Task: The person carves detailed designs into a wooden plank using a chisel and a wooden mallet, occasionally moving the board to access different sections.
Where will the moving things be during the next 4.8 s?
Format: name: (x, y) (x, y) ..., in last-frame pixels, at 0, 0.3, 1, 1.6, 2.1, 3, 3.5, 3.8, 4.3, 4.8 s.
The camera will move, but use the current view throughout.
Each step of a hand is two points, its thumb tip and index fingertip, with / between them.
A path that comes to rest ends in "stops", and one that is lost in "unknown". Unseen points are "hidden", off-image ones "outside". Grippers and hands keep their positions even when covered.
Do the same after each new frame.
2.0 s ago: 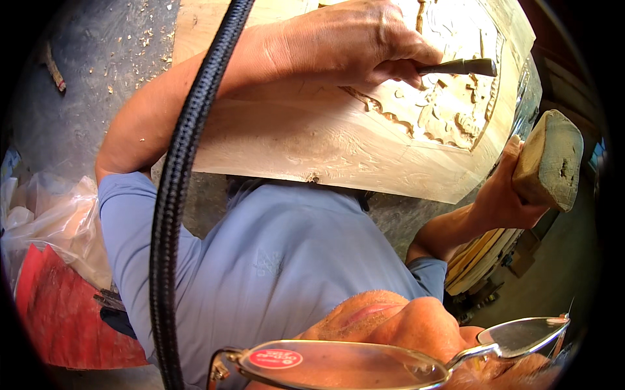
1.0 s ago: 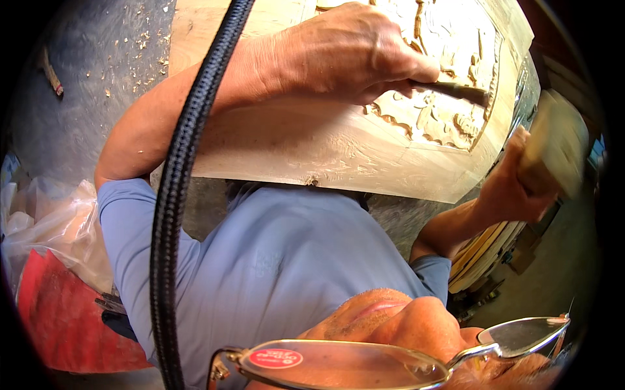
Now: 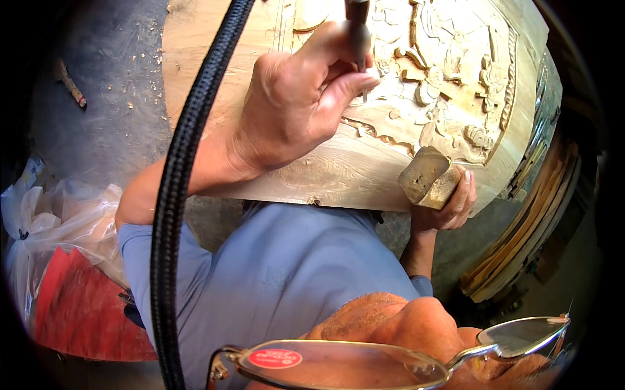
metal carving chisel: (359, 44) (355, 52) (409, 87) (329, 82) (342, 117) (346, 90) (360, 83) (345, 74) (338, 67) (359, 73)
wooden block mallet: (431, 179) (427, 180) (558, 185) (492, 132) (469, 126) (473, 122) (404, 101) (497, 160) hidden hidden
left hand: (358, 73)/(362, 57) (359, 85)/(362, 68) (391, 103)/(384, 95) (365, 92)/(347, 74) (370, 120)/(366, 106) (368, 101)/(360, 93) (362, 94)/(361, 90) (359, 86)/(353, 81) (355, 80)/(350, 75) (363, 85)/(360, 81)
right hand: (427, 167)/(465, 171) (425, 169)/(463, 171) (508, 156)/(547, 168) (491, 140)/(522, 139) (472, 137)/(496, 128) (475, 129)/(501, 126) (436, 94)/(461, 80) (445, 99)/(471, 87) (450, 93)/(475, 79) (435, 95)/(451, 79)

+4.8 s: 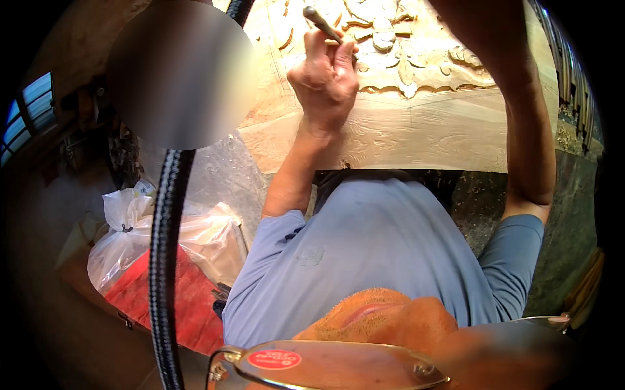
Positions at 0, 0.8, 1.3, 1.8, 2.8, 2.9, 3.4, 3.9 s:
metal carving chisel: (329, 30) (316, 26) (317, 29) (317, 33) (309, 86) (308, 86) (315, 78) (341, 82)
wooden block mallet: hidden hidden hidden hidden (434, 77) (430, 78) (413, 71) (337, 75)
left hand: (345, 41)/(335, 37) (340, 35)/(330, 32) (341, 37)/(332, 34) (340, 43)/(333, 39) (331, 90)/(319, 86) (331, 91)/(319, 86) (338, 85)/(329, 79) (349, 86)/(346, 82)

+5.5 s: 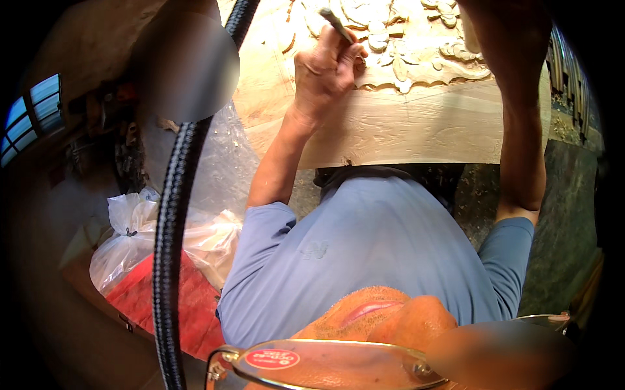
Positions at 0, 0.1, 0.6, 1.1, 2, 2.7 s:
metal carving chisel: (342, 30) (359, 42) (332, 25) (357, 32) outside outside
wooden block mallet: (471, 31) (386, 15) (488, 39) (492, 40) (460, 47) (465, 52)
left hand: (360, 44)/(354, 42) (369, 50)/(359, 48) (356, 38)/(354, 36) (369, 49)/(360, 42) outside outside

